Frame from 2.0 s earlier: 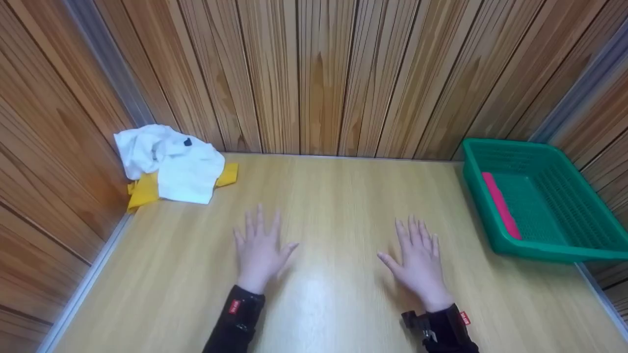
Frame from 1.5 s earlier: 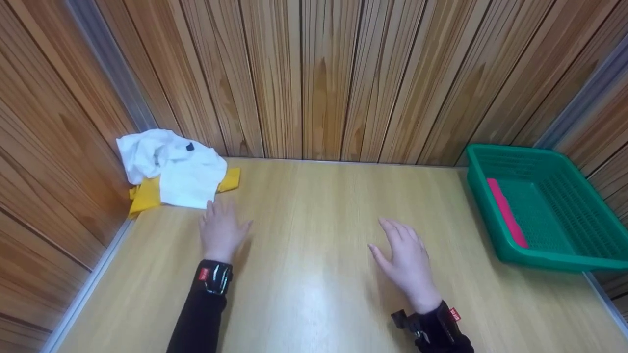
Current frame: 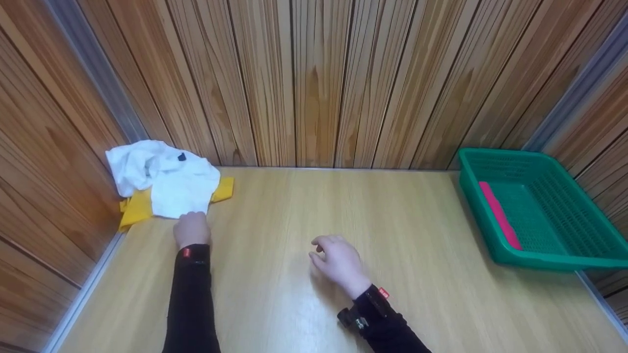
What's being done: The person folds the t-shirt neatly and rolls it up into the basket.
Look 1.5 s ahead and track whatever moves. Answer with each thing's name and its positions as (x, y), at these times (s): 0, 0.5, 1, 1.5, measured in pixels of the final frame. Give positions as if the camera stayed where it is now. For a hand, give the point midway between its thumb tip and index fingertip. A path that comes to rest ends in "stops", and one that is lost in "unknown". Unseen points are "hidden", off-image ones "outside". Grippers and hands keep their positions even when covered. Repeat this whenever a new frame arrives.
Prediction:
right hand: (317, 249) (308, 244) (293, 241) (281, 241)

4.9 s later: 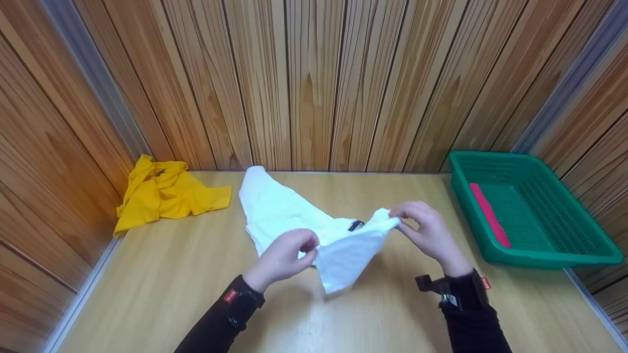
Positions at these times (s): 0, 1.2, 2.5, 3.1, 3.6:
white t-shirt: (309, 224) (312, 236) (315, 240) (312, 224) (314, 204)
left hand: (322, 252) (275, 222) (271, 242) (269, 211) (264, 169)
right hand: (395, 222) (392, 256) (374, 274) (391, 229) (404, 191)

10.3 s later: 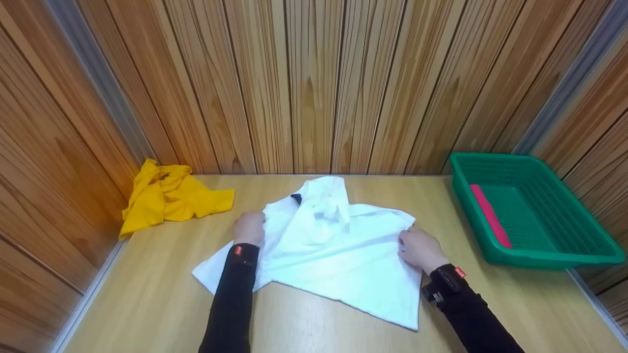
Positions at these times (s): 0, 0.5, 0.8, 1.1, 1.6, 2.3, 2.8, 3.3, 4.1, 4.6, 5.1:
white t-shirt: (324, 251) (321, 247) (316, 231) (311, 246) (305, 264) (305, 269) (314, 266) (314, 266) (315, 268) (319, 261) (318, 248)
left hand: (268, 225) (252, 221) (240, 213) (229, 243) (216, 285) (217, 290) (256, 218) (276, 208) (289, 228) (262, 197) (245, 187)
right hand: (406, 248) (411, 240) (421, 224) (416, 244) (408, 286) (409, 293) (418, 231) (413, 225) (410, 234) (416, 219) (417, 203)

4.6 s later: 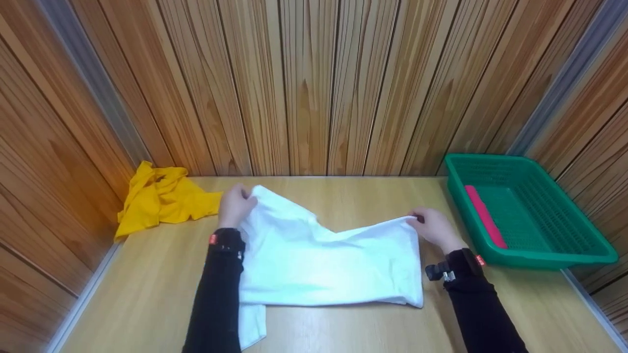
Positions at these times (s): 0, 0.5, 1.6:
white t-shirt: (314, 263) (313, 250) (301, 269)
left hand: (258, 199) (241, 188) (250, 281)
right hand: (411, 220) (412, 204) (410, 271)

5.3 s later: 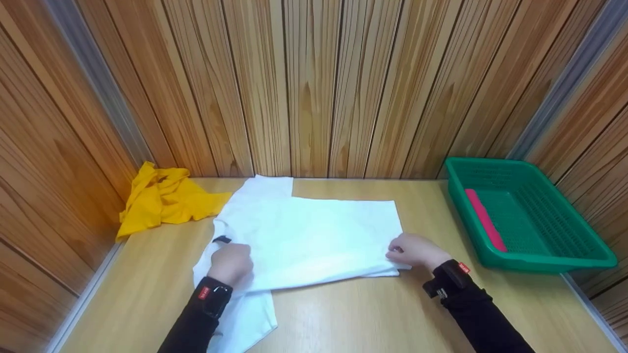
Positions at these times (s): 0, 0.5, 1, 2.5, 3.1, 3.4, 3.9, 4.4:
white t-shirt: (302, 243) (301, 234) (300, 221) (300, 222) (302, 223) (305, 228) (308, 234) (310, 237)
left hand: (251, 263) (256, 258) (261, 244) (257, 293) (253, 297) (256, 295) (256, 295) (258, 308)
right hand: (394, 258) (393, 249) (391, 230) (397, 245) (407, 239) (426, 224) (434, 269) (431, 287)

